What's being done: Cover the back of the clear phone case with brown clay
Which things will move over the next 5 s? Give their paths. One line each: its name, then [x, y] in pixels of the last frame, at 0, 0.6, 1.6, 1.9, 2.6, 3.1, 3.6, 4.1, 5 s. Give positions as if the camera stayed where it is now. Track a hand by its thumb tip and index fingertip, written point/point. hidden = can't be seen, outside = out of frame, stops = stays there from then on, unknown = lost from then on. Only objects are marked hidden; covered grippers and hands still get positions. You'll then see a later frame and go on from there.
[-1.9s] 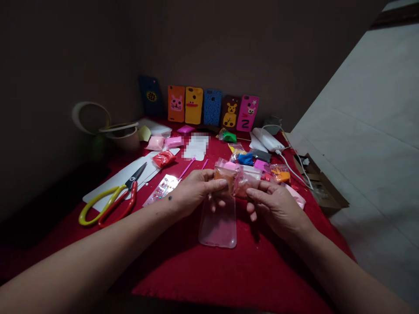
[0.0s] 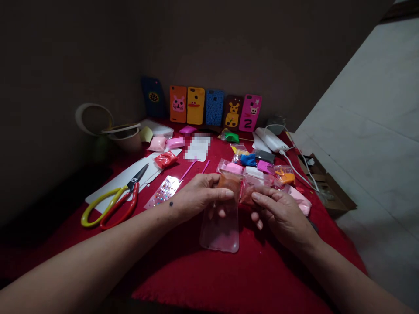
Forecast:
bag of orange-brown clay: [229, 186] [236, 187] [231, 196] [230, 196] [230, 198] [230, 198] [221, 179] [204, 176] [226, 195]
bag of dark reddish-brown clay: [253, 189] [253, 194] [253, 198] [253, 199] [253, 201] [254, 202] [253, 194] stops
left hand: [238, 195]/[233, 197] [239, 195]/[235, 202] [238, 207]/[237, 213] [238, 208]/[237, 211] [238, 214]/[244, 202] [234, 215]/[243, 200] [222, 186]/[216, 193] [205, 178]/[195, 191] [227, 201]/[226, 207]
right hand: [250, 194]/[247, 193] [250, 198]/[248, 202] [255, 191]/[247, 204] [256, 191]/[246, 206] [252, 200]/[241, 205] [249, 210]/[236, 205] [246, 205]/[240, 207] [244, 206]/[240, 207] [245, 205]/[244, 203]

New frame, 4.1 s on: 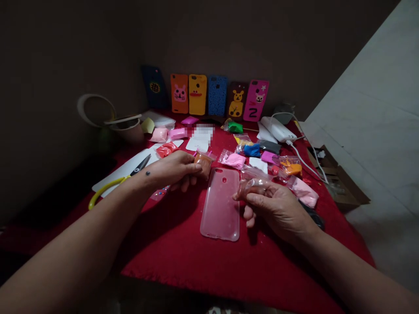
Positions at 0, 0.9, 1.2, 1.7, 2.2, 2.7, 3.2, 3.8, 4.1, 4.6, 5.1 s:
bag of orange-brown clay: [203, 166] [226, 183] [224, 187] [226, 187] [228, 186] [229, 185] [227, 186] [216, 168] [205, 152] [207, 137] [207, 137]
bag of dark reddish-brown clay: [253, 186] [253, 185] [250, 188] [249, 188] [249, 189] [251, 191] [249, 191] [248, 193] [250, 191] [248, 196] [246, 202]
left hand: [205, 168]/[195, 181] [225, 191]/[226, 196] [230, 209]/[235, 195] [229, 209]/[235, 196] [226, 203]/[232, 197] [224, 203]/[231, 198] [228, 204]/[234, 200] [223, 186]/[217, 185] [211, 167]/[202, 171] [242, 170]/[234, 184] [237, 202]/[232, 210]
right hand: [244, 196]/[240, 197] [245, 194]/[244, 193] [241, 197]/[241, 202] [241, 197]/[239, 202] [245, 193]/[240, 200] [246, 190]/[245, 198] [248, 191]/[246, 199] [250, 193]/[239, 186] [248, 193]/[239, 192] [241, 203]/[242, 210] [245, 194]/[245, 205]

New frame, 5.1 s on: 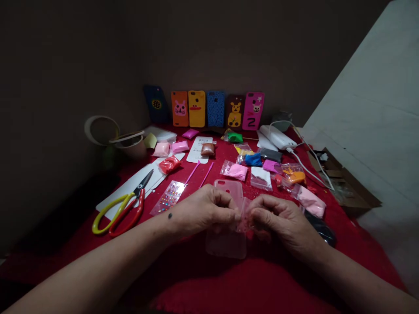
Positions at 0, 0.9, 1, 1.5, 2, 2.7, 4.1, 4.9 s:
bag of orange-brown clay: [208, 150] [208, 150] [208, 150] [208, 150] [208, 150] [208, 150] [208, 150] [227, 148]
bag of dark reddish-brown clay: [251, 216] [255, 219] [255, 219] [257, 228] [255, 252] [257, 233] [258, 219] [261, 244]
left hand: [243, 217]/[237, 225] [270, 252]/[253, 259] [271, 250]/[248, 261] [265, 253]/[244, 270] [264, 249]/[244, 268] [251, 247]/[243, 258] [230, 192]/[232, 197] [224, 159]/[221, 138]
right hand: [250, 209]/[250, 219] [259, 234]/[267, 256] [261, 236]/[265, 258] [267, 246]/[264, 269] [263, 244]/[268, 275] [262, 236]/[271, 260] [254, 234]/[247, 203] [283, 253]/[268, 221]

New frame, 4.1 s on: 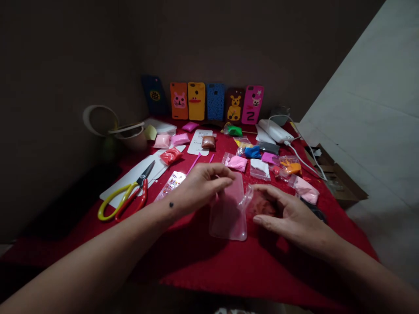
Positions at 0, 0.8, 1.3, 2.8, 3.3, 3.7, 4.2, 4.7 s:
bag of orange-brown clay: [208, 142] [228, 139] [279, 218] [244, 193] [251, 189] stops
bag of dark reddish-brown clay: [258, 204] [260, 227] stops
left hand: [232, 179]/[233, 184] [225, 150]/[222, 129] [270, 238]/[255, 232] [249, 222]/[241, 237] [251, 212]/[247, 216] [250, 202]/[249, 210] [253, 201]/[252, 210] [247, 200]/[247, 207]
right hand: [254, 217]/[247, 191] [280, 232]/[268, 205] [276, 237]/[272, 197] [259, 221]/[259, 229] [257, 205]/[259, 218] [256, 198]/[257, 212] [255, 200]/[261, 207] [256, 198]/[261, 204]

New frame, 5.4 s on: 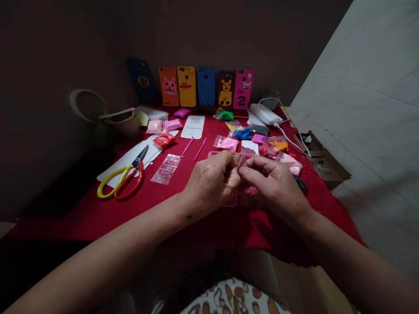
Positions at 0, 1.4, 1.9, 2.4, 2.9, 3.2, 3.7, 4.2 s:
bag of orange-brown clay: [239, 160] [236, 165] [238, 169] [232, 163] [232, 162] [249, 175] [264, 179] [261, 185]
bag of dark reddish-brown clay: [249, 195] [249, 195] [249, 195] [250, 198] [259, 190] [280, 185] [294, 221] [279, 207]
left hand: [233, 170]/[232, 175] [223, 166]/[225, 174] [229, 168]/[230, 177] [226, 163]/[226, 174] [225, 166]/[223, 176] [246, 175]/[239, 185] [255, 186]/[256, 195] [258, 178]/[253, 185]
right hand: [238, 169]/[240, 176] [249, 171]/[251, 182] [248, 171]/[254, 182] [254, 208]/[244, 185] [260, 200]/[255, 178] [279, 196]/[278, 163] [296, 233]/[281, 210] [281, 220]/[272, 196]

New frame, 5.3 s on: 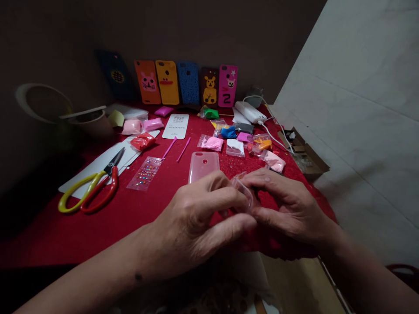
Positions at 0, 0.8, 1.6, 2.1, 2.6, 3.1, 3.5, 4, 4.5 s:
bag of orange-brown clay: [237, 181] [232, 181] hidden hidden hidden hidden [235, 193] [233, 196] [239, 196]
bag of dark reddish-brown clay: [246, 197] [252, 202] [248, 204] [259, 207] [255, 205] [253, 203] [254, 210] [253, 231] [256, 233]
small pinch of brown clay: hidden hidden hidden hidden hidden [237, 199] [218, 178] [241, 180] [241, 179]
left hand: [251, 222]/[254, 213] [244, 232]/[257, 233] [244, 207]/[241, 203] [256, 211]/[255, 215] [245, 207]/[251, 219] [234, 195]/[236, 200] [211, 167]/[220, 185] [239, 178]/[239, 181] [236, 183]/[240, 183]
right hand: [245, 213]/[239, 191] [247, 214]/[241, 190] [244, 212]/[230, 188] [249, 215]/[234, 190] [248, 213]/[234, 193] [248, 216]/[238, 193] [249, 216]/[239, 197] [252, 225]/[236, 213] [256, 228]/[239, 219]

